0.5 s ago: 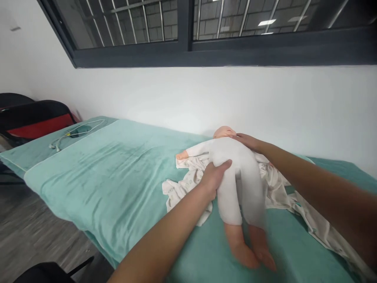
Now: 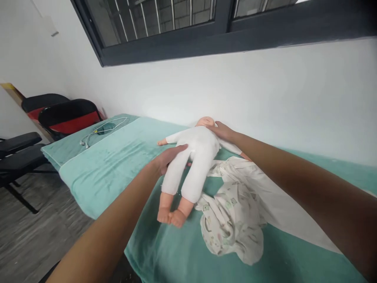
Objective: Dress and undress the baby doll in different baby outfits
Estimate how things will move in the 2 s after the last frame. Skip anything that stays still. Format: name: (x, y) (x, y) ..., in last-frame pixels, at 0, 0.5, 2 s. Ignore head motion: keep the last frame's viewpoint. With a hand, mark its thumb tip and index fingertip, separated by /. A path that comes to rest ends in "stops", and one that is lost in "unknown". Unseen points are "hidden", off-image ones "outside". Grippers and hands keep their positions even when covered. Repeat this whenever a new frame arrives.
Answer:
baby doll with white cloth body: (197, 149) (187, 148) hidden
left hand: (189, 145)/(191, 155) (173, 152)/(171, 151) unknown
right hand: (205, 126)/(207, 126) (221, 129)/(222, 140) unknown

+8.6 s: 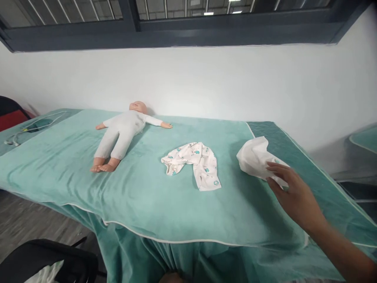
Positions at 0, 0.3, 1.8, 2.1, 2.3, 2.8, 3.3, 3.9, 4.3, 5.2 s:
white baby pants with teal print: (196, 160) (196, 160) (196, 160) (196, 160) (196, 160) (282, 194) (288, 177) (281, 185) stops
white baby shirt with teal-print sleeves: (260, 160) (265, 162) (253, 156) (184, 145) (181, 155) (182, 158) (181, 161) (179, 162) (179, 154) (160, 177)
right hand: (266, 178)/(264, 167) (236, 181)/(235, 165) (246, 144)/(250, 144) (204, 158)/(201, 147) (225, 183)/(222, 160) (266, 170)/(274, 171) (251, 168)/(252, 156) (238, 176)/(234, 164) (188, 153)/(185, 145) (189, 169)/(181, 180)

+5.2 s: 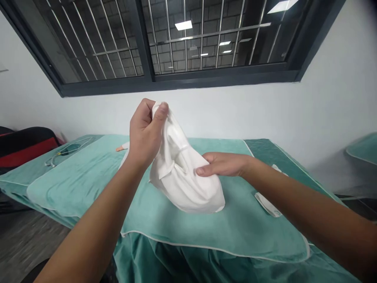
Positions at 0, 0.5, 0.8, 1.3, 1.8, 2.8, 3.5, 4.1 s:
white baby shirt with teal-print sleeves: (184, 171) (186, 194) (204, 190) (206, 184) (196, 169) (200, 172) (199, 172) (198, 169)
left hand: (164, 103)/(159, 117) (154, 121)/(150, 122) (202, 165)/(193, 168) (186, 150)/(194, 148) (163, 152)/(163, 151) (171, 158)/(167, 158) (183, 164)/(186, 155) (187, 160)/(187, 151)
right hand: (196, 170)/(191, 181) (188, 180)/(186, 182) (197, 160)/(204, 163) (210, 151)/(216, 153) (232, 150)/(224, 150) (234, 155)/(233, 148) (209, 164)/(210, 157) (205, 162)/(208, 152)

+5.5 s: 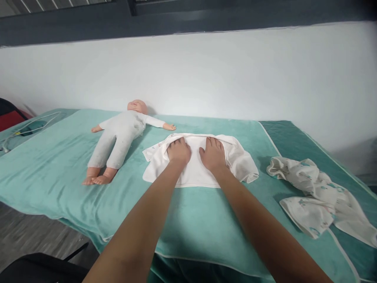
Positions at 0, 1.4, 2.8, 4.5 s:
left hand: (186, 145)/(182, 141) (190, 143)/(191, 136) (169, 158)/(166, 150) (164, 157)/(166, 154)
right hand: (203, 148)/(207, 139) (196, 147)/(196, 138) (213, 161)/(207, 153) (265, 148)/(266, 144)

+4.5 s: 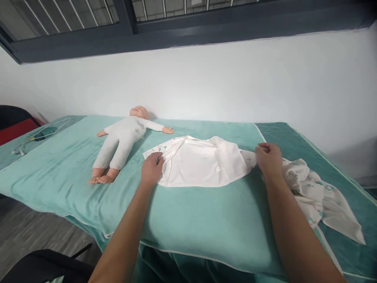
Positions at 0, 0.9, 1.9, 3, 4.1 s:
right hand: (258, 149)/(259, 145) (251, 151)/(255, 151) (247, 151)/(248, 150) (223, 156)/(221, 148) (177, 146)/(173, 142)

